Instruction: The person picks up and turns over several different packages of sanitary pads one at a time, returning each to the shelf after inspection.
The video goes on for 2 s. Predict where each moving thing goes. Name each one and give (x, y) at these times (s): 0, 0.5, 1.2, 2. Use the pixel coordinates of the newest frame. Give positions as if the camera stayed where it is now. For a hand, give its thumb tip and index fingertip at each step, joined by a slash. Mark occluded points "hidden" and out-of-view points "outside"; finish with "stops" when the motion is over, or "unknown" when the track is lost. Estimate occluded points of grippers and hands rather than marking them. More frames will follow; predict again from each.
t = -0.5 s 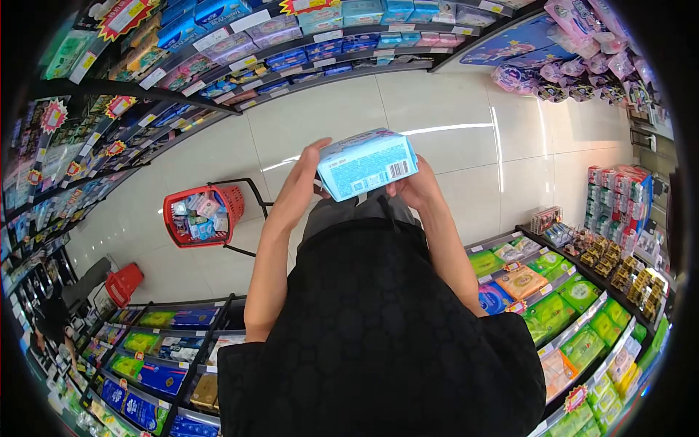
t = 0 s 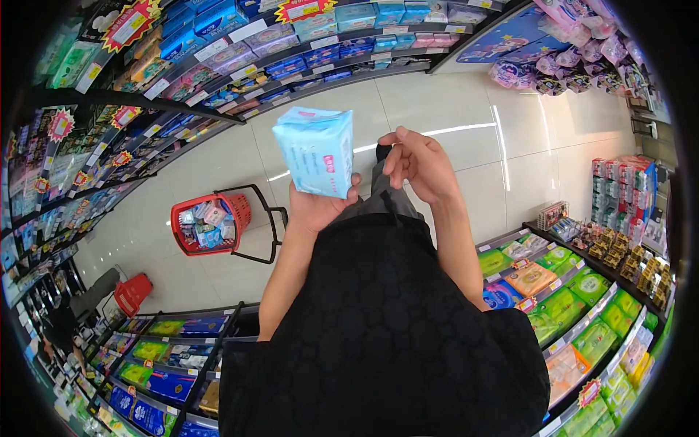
light blue sanitary pad package: (316, 151) (343, 138) (355, 154) (374, 52)
left hand: (299, 157)/(341, 149) (300, 145)/(321, 138) (336, 188)/(310, 138) (361, 69)/(344, 47)
right hand: (403, 128)/(383, 143) (406, 130)/(383, 129) (389, 176)/(384, 121) (394, 62)/(395, 35)

